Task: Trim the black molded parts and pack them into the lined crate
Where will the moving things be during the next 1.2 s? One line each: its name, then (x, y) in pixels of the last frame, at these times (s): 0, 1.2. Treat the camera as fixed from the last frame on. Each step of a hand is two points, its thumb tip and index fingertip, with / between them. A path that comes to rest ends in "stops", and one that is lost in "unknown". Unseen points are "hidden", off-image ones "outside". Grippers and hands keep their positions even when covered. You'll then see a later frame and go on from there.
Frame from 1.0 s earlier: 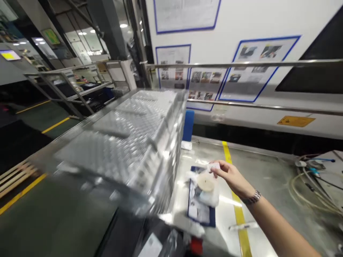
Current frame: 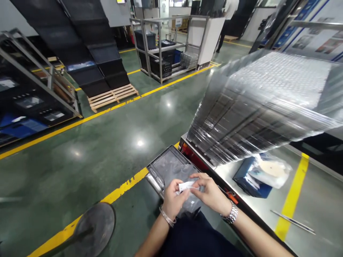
white paper label: (187, 186) (184, 172)
black plastic crate: (173, 175) (184, 183)
left hand: (189, 190)/(183, 188) (181, 202)/(183, 203)
right hand: (189, 191)/(190, 193) (183, 171)/(185, 172)

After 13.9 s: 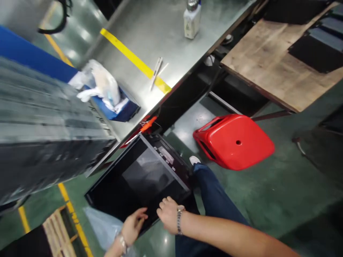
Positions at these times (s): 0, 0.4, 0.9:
black plastic crate: (143, 183) (157, 180) (157, 180)
clear plastic liner bag: (106, 228) (120, 194) (86, 253)
right hand: (160, 227)/(161, 216) (142, 224)/(137, 205) outside/(94, 235)

